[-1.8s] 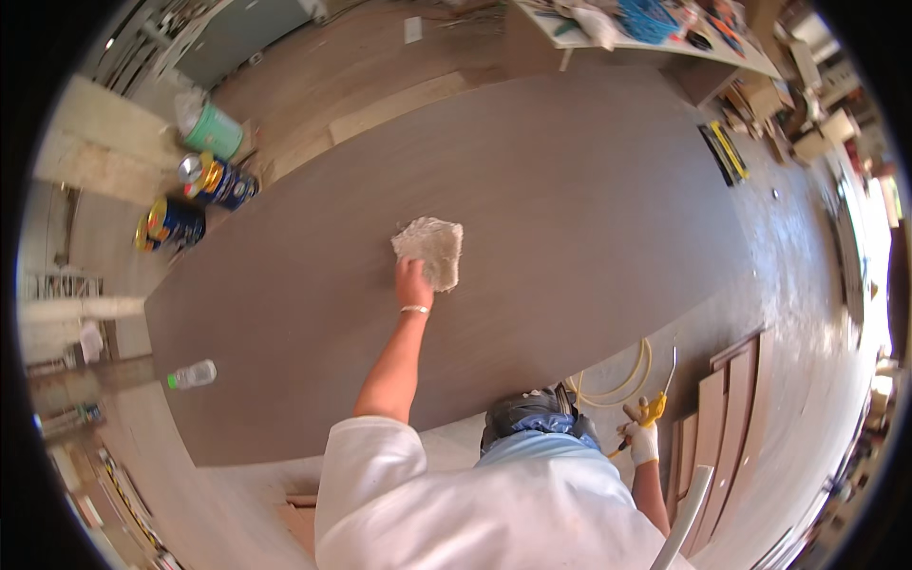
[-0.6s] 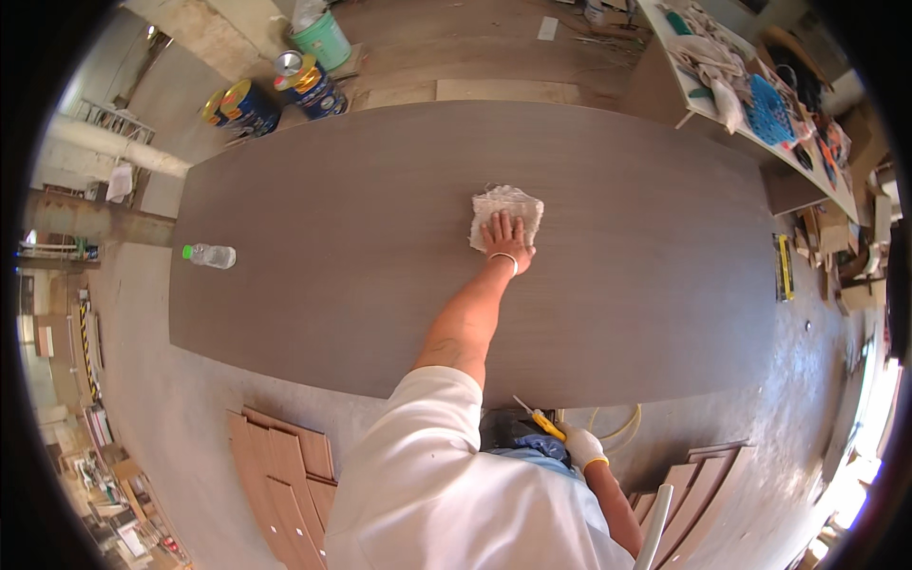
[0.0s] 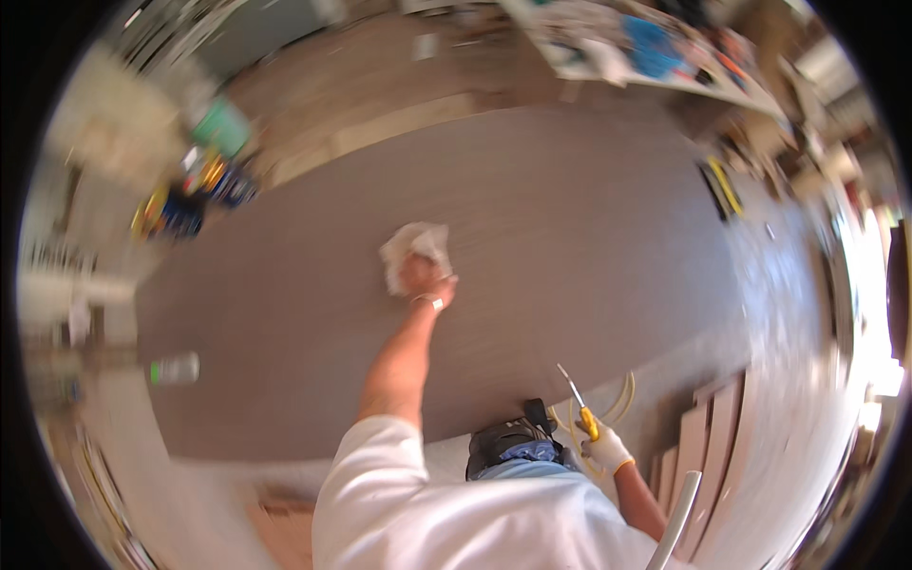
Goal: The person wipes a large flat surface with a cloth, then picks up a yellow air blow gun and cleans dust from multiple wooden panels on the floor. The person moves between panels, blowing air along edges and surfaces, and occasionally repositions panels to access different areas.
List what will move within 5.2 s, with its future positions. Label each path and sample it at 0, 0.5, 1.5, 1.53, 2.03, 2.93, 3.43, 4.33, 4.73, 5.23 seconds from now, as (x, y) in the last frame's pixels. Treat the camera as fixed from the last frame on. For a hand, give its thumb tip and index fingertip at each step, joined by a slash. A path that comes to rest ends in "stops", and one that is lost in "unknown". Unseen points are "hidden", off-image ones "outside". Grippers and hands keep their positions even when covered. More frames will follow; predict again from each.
yellow air blow gun with hose: (589, 422) (639, 470) outside outside (674, 492) (661, 551) (655, 547) (655, 512) (664, 515) (654, 522)
long brown wooden panel: (691, 453) (691, 453) (691, 453) (691, 453) (691, 453) (657, 507) (651, 509) (653, 486) (654, 490) (645, 492)
left hand: (453, 278)/(428, 255) (432, 270)/(412, 247) (612, 378)/(608, 366) (616, 379)/(613, 368) (677, 397)/(675, 389) (667, 421)/(660, 415) (669, 410)/(665, 411) (670, 397)/(668, 398) (671, 401)/(668, 402) (664, 399)/(653, 395)
right hand: (587, 444)/(586, 415) (620, 483)/(627, 468) (665, 564)/(667, 558) (669, 566)/(672, 560) (676, 486)/(673, 481) (663, 541)/(661, 541) (658, 538)/(656, 536) (659, 504)/(658, 502) (667, 508)/(664, 506) (656, 513)/(655, 510)

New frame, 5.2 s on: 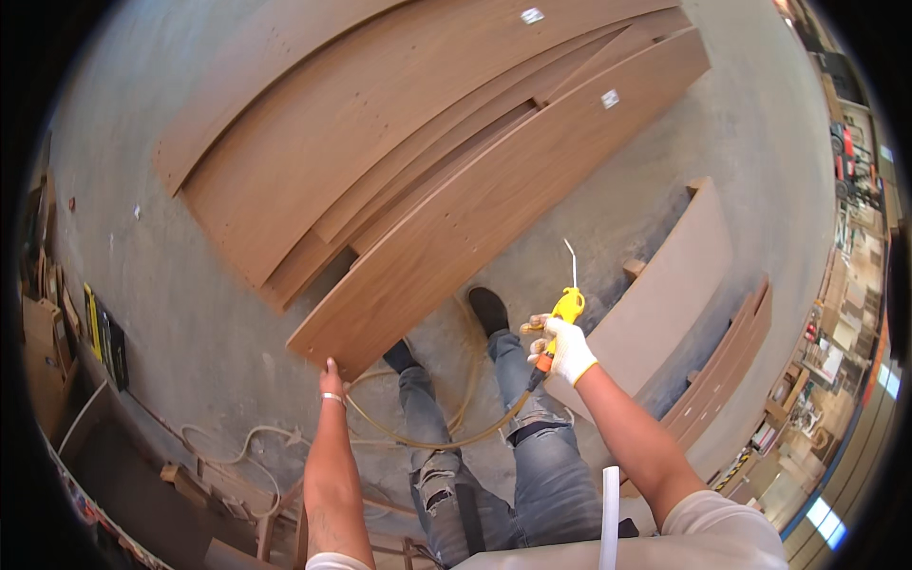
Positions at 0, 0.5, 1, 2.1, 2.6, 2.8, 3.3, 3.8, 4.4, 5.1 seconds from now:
yellow air blow gun with hose: (569, 306) (426, 378) (382, 380) (507, 353) (658, 222) (655, 207) (603, 232) (456, 375) (569, 334) (654, 215)
long brown wooden panel: (499, 192) (472, 218) (466, 221) (469, 211) (488, 211) (482, 205) (490, 209) (481, 210) (512, 199) (633, 190)
left hand: (328, 358)/(336, 365) (324, 353)/(323, 351) (326, 350)/(333, 347) (304, 342)/(315, 349) (312, 356)/(326, 364) (305, 356)/(317, 360) (318, 363)/(330, 367) (320, 363)/(330, 366) (303, 387)/(318, 382) (288, 463)/(306, 460)
right hand: (544, 320)/(537, 319) (423, 404)/(425, 412) (380, 405)/(385, 412) (491, 369)/(484, 370) (635, 223)/(634, 236) (636, 210)/(632, 220) (581, 241)/(576, 249) (447, 397)/(445, 406) (544, 335)/(537, 333) (635, 215)/(626, 214)

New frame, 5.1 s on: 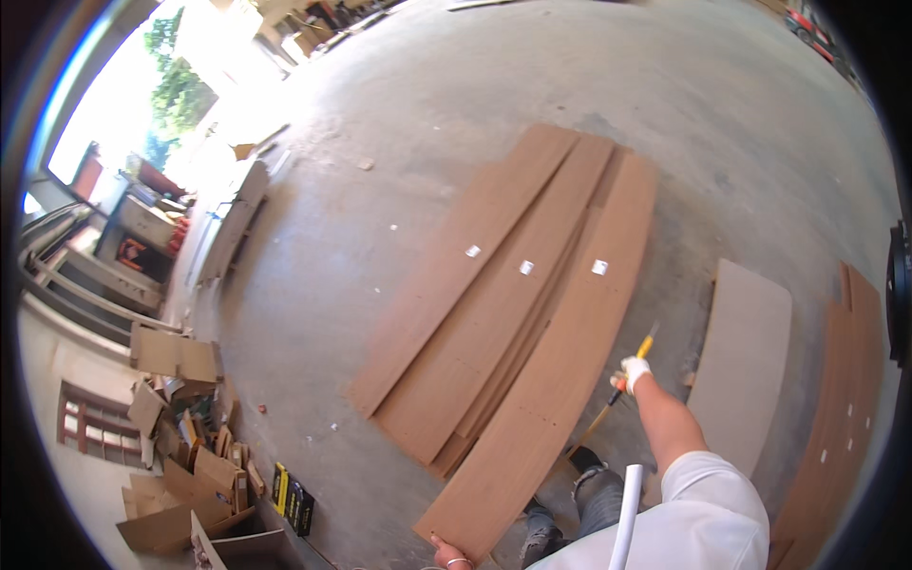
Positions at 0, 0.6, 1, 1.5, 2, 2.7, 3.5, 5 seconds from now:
yellow air blow gun with hose: (644, 348) (633, 372) (630, 389) (577, 477) (501, 565) outside outside (668, 564)
long brown wooden panel: (566, 363) (580, 413) (547, 500) outside outside outside outside outside
left hand: (433, 533)/(446, 541) outside outside outside outside unknown
right hand: (627, 358)/(627, 359) (615, 383)/(615, 383) (609, 395)/(604, 396) (543, 484)/(542, 487) outside outside outside outside/(659, 569)

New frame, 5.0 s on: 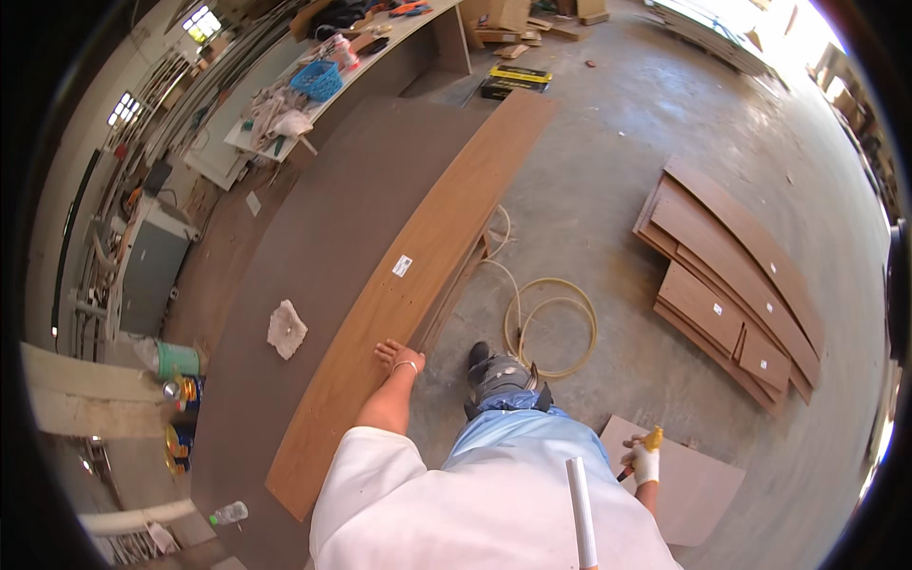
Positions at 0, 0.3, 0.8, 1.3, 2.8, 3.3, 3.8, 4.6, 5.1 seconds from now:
yellow air blow gun with hose: (654, 439) (610, 383) (587, 263) (621, 281) (687, 323) (711, 289) (739, 320) (733, 316) (761, 329)
long brown wooden panel: (399, 285) (410, 242) (468, 131) (525, 124) (754, 130) stops
long brown wooden panel: (738, 271) (738, 271) (738, 271) (738, 271) (738, 271) (719, 254) (746, 271) (804, 277) (796, 281)
left hand: (422, 354)/(386, 338) (451, 315)/(425, 291) (495, 225)/(493, 198) (477, 214)/(472, 187) (619, 246)/(616, 245) (647, 223)/(635, 224) (645, 237)/(636, 244) (636, 210)/(635, 209) (634, 198)/(616, 201)
right hand: (635, 442)/(635, 435) (597, 395)/(595, 394) (583, 269)/(585, 282) (617, 287)/(615, 300) (688, 321)/(688, 329) (704, 284)/(699, 291) (732, 315)/(728, 320) (735, 325)/(728, 329) (757, 335)/(750, 336)

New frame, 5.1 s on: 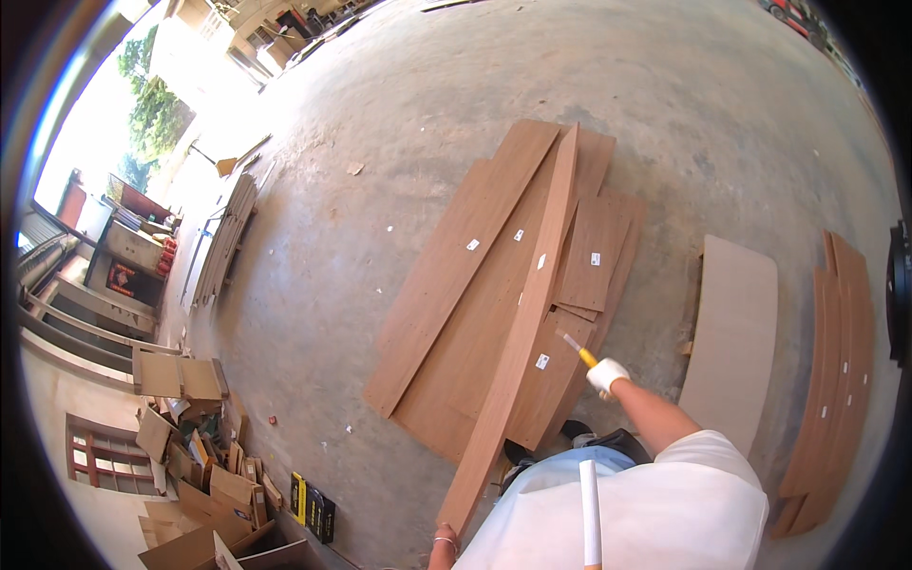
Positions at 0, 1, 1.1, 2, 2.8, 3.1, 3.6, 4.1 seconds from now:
yellow air blow gun with hose: (589, 358) (620, 267) (621, 260) (577, 346) (528, 479) (540, 440) (571, 426) (548, 423)
long brown wooden panel: (527, 321) (542, 334) (543, 333) (506, 362) (496, 384) (498, 382) (507, 366) (505, 352)
left hand: (445, 519)/(450, 531) (462, 524)/(466, 533) (463, 526)/(466, 535) (444, 523)/(451, 523) (449, 518)/(460, 522) (447, 522)/(463, 524) (452, 526)/(469, 529) (438, 523)/(455, 526)
right hand: (598, 374)/(598, 379) (621, 289)/(620, 294) (621, 285)/(621, 289) (581, 369)/(586, 371) (545, 472)/(551, 469) (557, 440)/(564, 439) (582, 433)/(590, 431) (566, 426)/(570, 424)

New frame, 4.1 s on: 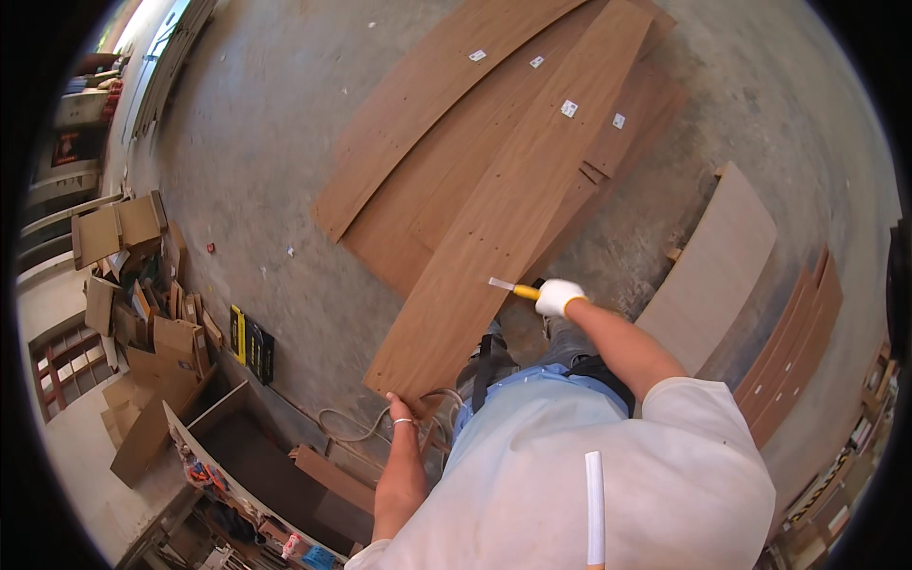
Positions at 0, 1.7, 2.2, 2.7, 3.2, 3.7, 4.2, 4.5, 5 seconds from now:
yellow air blow gun with hose: (526, 292) (655, 171) (626, 181) (612, 187) (611, 196) (619, 192) (626, 207) (572, 263) (439, 437)
long brown wooden panel: (513, 207) (525, 182) (548, 202) (547, 239) (528, 294) (528, 346) (520, 427) (526, 455) (517, 506)
left hand: (386, 390)/(403, 390) (396, 404)/(403, 412) (431, 408)/(437, 415) (451, 433)/(461, 440) (409, 518)/(418, 515) (427, 551)/(437, 544) (473, 554)/(482, 546) (526, 543)/(533, 532) (629, 545)/(633, 536)
right hand: (548, 302)/(550, 299) (644, 192)/(639, 196) (611, 193)/(611, 193) (597, 201)/(600, 199) (596, 199)/(594, 198) (595, 197)/(589, 201) (601, 222)/(597, 229) (546, 274)/(545, 281) (444, 444)/(445, 441)

